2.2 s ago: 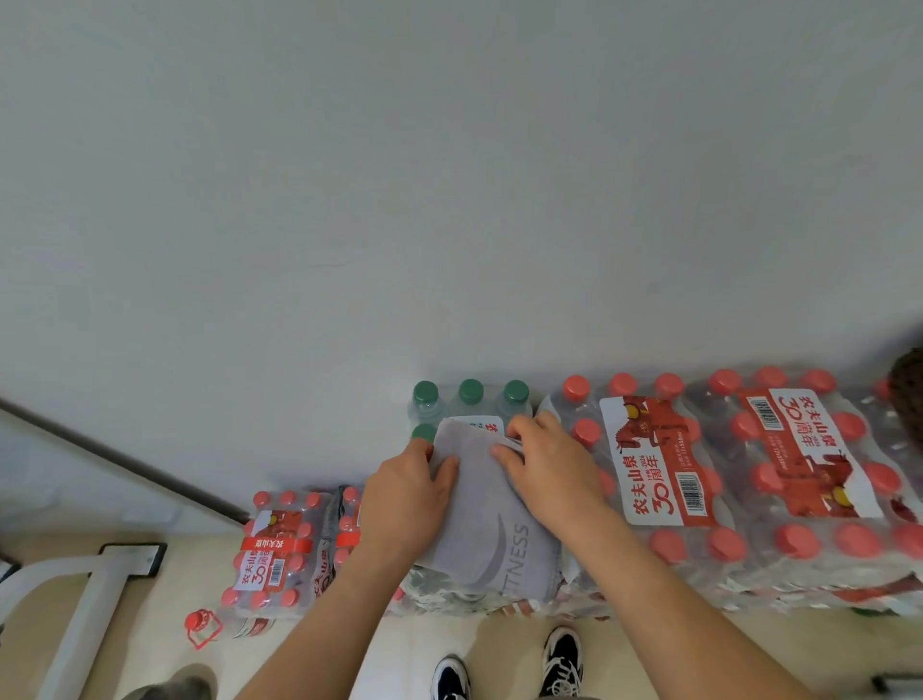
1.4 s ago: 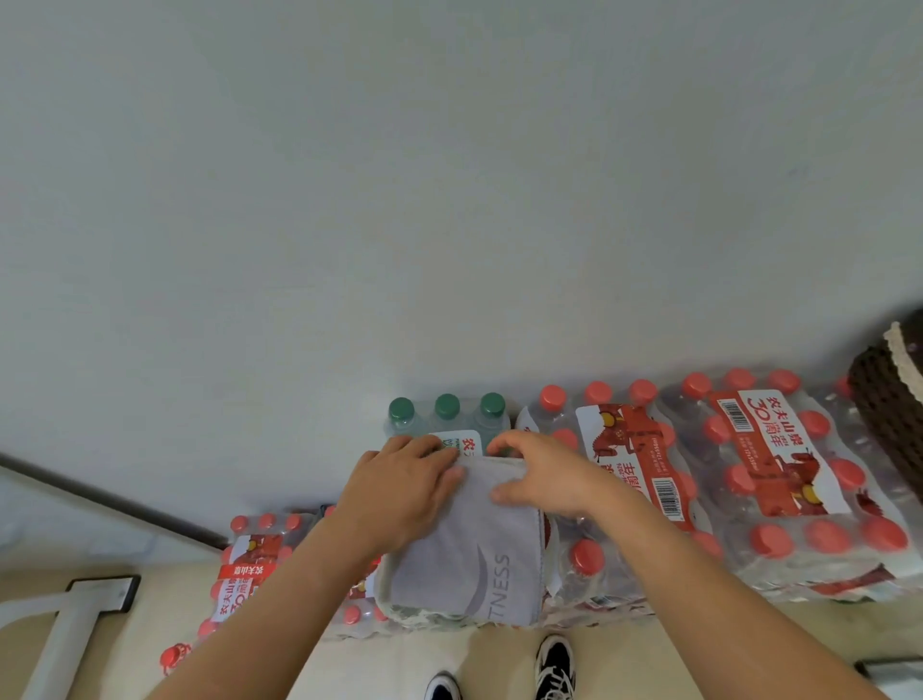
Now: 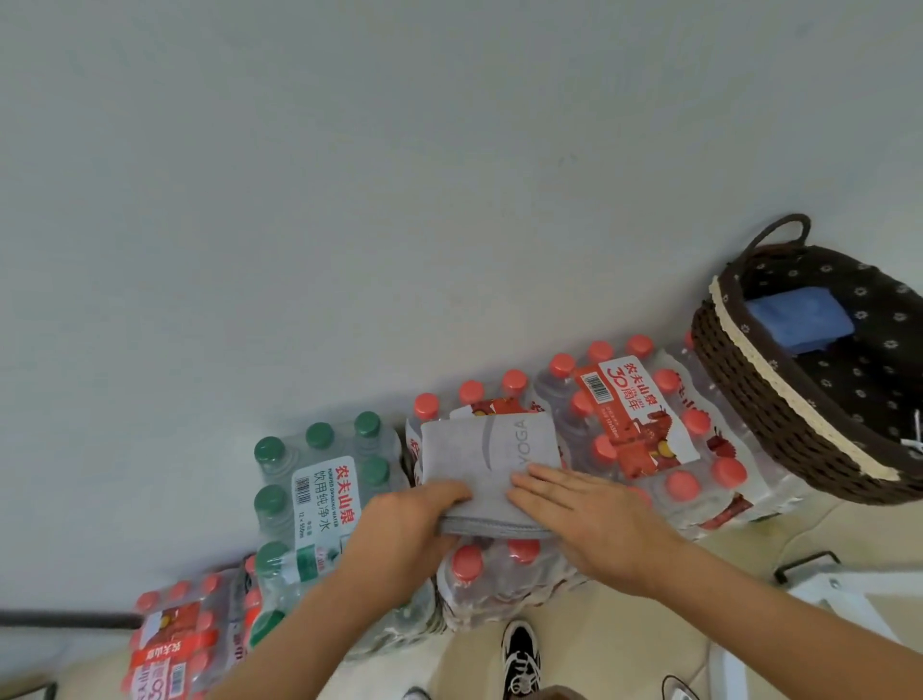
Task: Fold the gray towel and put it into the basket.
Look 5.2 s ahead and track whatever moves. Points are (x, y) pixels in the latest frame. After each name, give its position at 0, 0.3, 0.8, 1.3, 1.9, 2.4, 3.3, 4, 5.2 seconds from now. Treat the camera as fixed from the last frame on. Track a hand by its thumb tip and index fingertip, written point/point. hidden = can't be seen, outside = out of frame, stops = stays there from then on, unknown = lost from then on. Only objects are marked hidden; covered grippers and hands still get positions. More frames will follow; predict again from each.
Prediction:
gray towel with lettering: (487, 471) (492, 457) (497, 447) (495, 452) (491, 450) (483, 478) (622, 422) (869, 367) (840, 372)
left hand: (469, 524)/(473, 503) (456, 452)/(450, 448) (457, 411)/(435, 432) (460, 424)/(443, 438) (450, 490)/(458, 458) (456, 473)/(443, 426) (557, 415)/(550, 393) (810, 349)/(821, 352) (819, 395)/(824, 360)
right hand: (558, 524)/(513, 494) (523, 466)/(531, 474) (524, 417)/(530, 429) (522, 434)/(515, 412) (538, 483)/(523, 445) (505, 480)/(517, 428) (685, 399)/(697, 365) (897, 350)/(902, 334) (841, 378)/(848, 361)

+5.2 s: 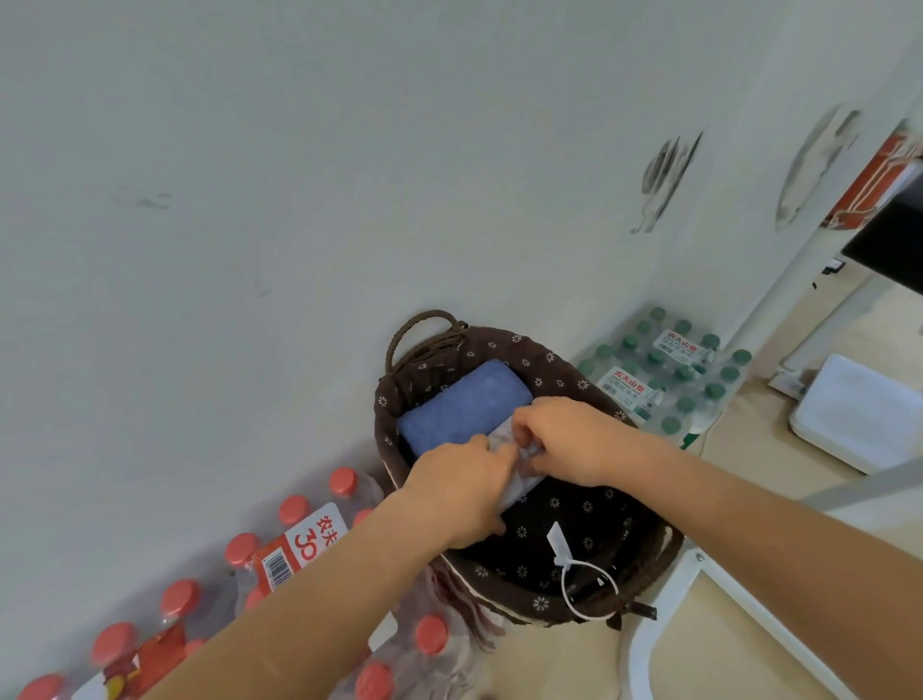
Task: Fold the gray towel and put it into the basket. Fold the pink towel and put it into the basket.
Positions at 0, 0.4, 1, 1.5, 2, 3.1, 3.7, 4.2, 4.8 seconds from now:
gray towel with lettering: (516, 462) (518, 455) (513, 469) (462, 474) (462, 474) hidden hidden hidden hidden
left hand: (496, 503)/(498, 454) (500, 492)/(504, 461) (494, 454)/(487, 465) (383, 669)/(433, 654) outside unknown
right hand: (520, 467)/(523, 445) (524, 447)/(523, 432) (534, 422)/(525, 418) (561, 636)/(533, 637) unknown

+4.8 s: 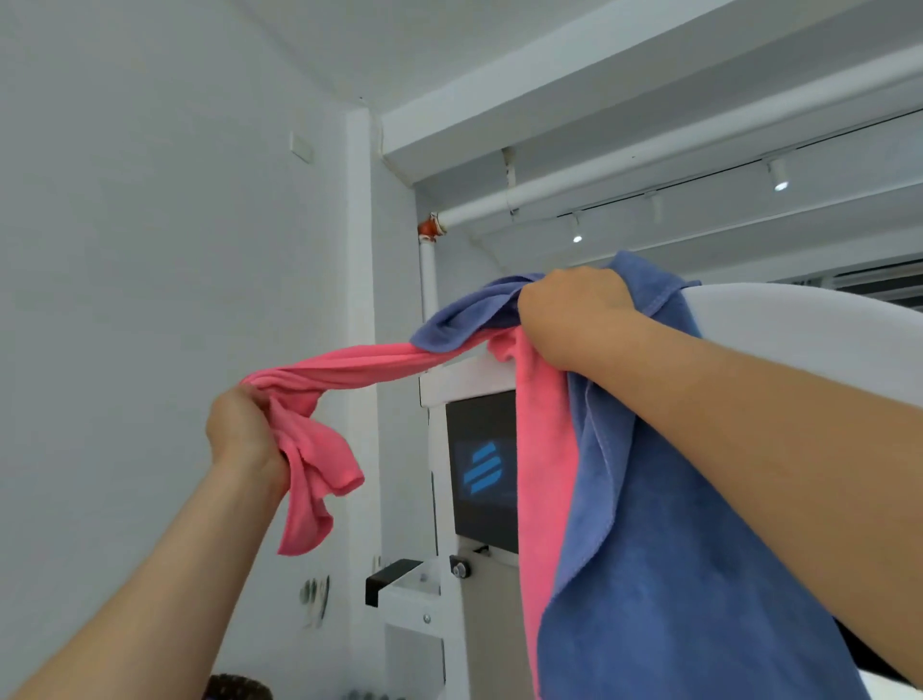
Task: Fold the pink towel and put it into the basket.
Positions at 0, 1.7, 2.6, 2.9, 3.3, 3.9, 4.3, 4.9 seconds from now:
pink towel: (317, 411) (486, 463) (192, 593) outside outside outside outside outside
large blue towel: (671, 520) (575, 422) (536, 484) hidden hidden hidden hidden hidden
left hand: (262, 399)/(264, 387) (528, 339)/(546, 328) (180, 501)/(177, 509) outside outside outside outside outside
right hand: (543, 304)/(538, 307) (560, 292)/(573, 280) (224, 504)/(227, 489) (13, 602)/(9, 605) outside outside outside outside

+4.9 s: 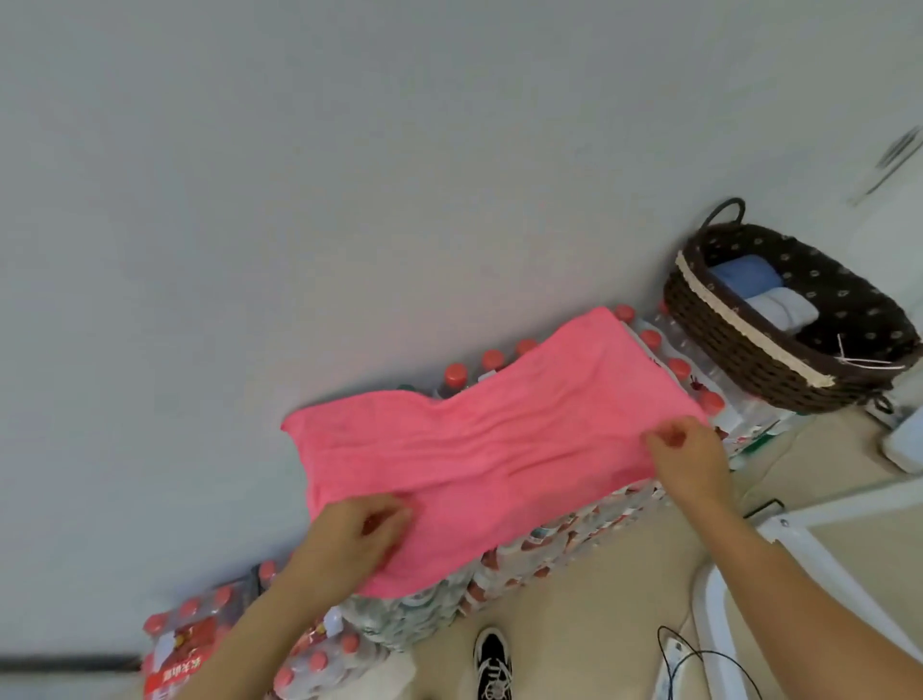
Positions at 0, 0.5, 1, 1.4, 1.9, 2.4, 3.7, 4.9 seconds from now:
pink towel: (498, 455) (499, 455) (470, 466) (442, 477) (449, 479) (520, 460) (599, 427) (503, 429)
left hand: (415, 518)/(411, 537) (365, 479)/(316, 492) (329, 525)/(300, 526) (334, 572)/(311, 582) (306, 522)/(319, 500) (562, 343)/(562, 331) (628, 292)/(631, 288) (333, 556)/(338, 549)
right hand: (645, 433)/(653, 433) (655, 410)/(667, 428) (603, 416)/(607, 407) (498, 458)/(493, 441) (636, 442)/(634, 433) (701, 438)/(695, 433) (739, 425)/(730, 425) (372, 598)/(334, 555)

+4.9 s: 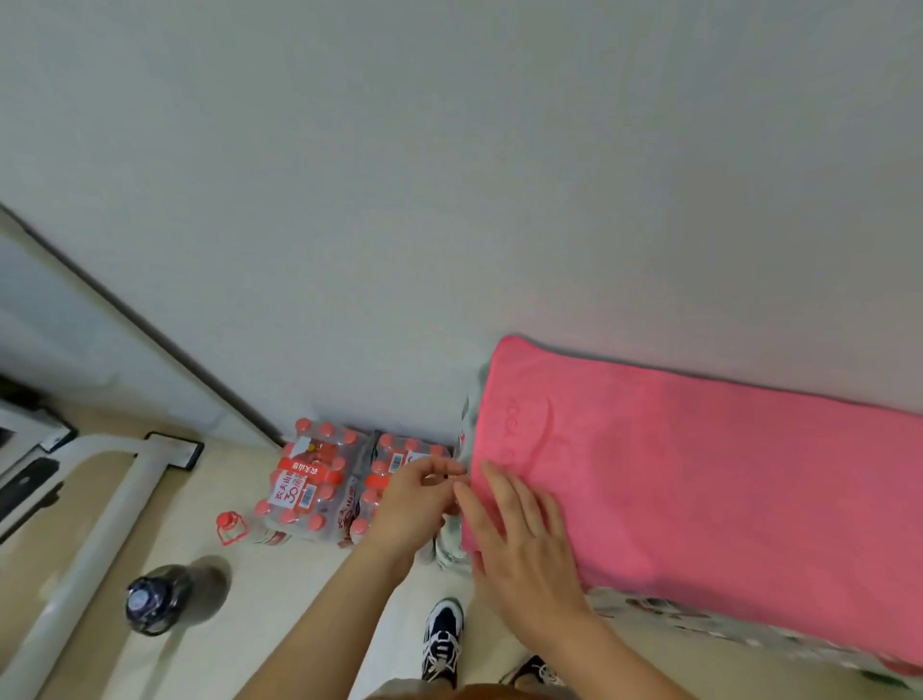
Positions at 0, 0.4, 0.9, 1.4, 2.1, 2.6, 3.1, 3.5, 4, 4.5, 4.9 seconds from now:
pink towel: (699, 491) (702, 491) (687, 486) (653, 497) (671, 494) (728, 536) (774, 534) (745, 507) (752, 510) (776, 514) (807, 510)
left hand: (460, 485)/(466, 481) (503, 357)/(511, 347) (443, 348)/(448, 339) (413, 346)/(416, 337) (556, 308)/(569, 295) (812, 379)/(818, 379) (867, 487)/(919, 489) (899, 612)/(908, 607) (922, 642)/outside outside outside
right hand: (473, 545)/(461, 485) (459, 553)/(455, 516) (435, 563)/(437, 551) (406, 535)/(398, 522) (607, 512)/(605, 486) (889, 628)/(883, 624) (903, 603)/outside outside (911, 650)/(913, 637) outside outside

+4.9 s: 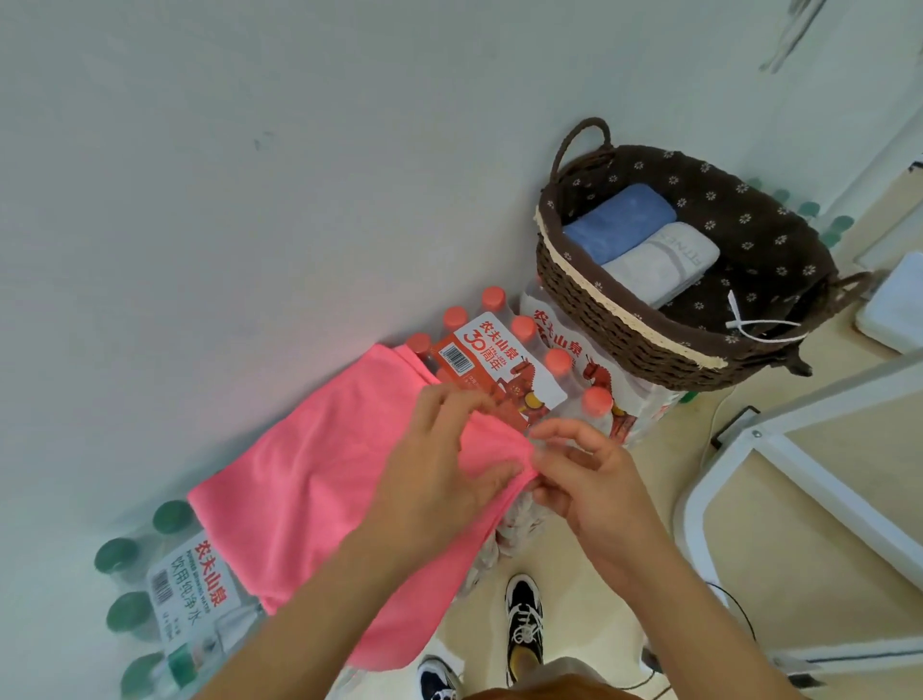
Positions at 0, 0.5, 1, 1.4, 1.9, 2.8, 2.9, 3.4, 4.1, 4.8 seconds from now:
pink towel: (353, 491) (323, 470) (183, 660) outside (385, 510) (400, 477) (399, 479) (373, 478) (382, 490) (412, 507)
left hand: (519, 472)/(498, 415) (362, 563)/(370, 531) outside unknown
right hand: (530, 459)/(526, 442) (446, 396)/(423, 366) (467, 379)/(455, 370) unknown

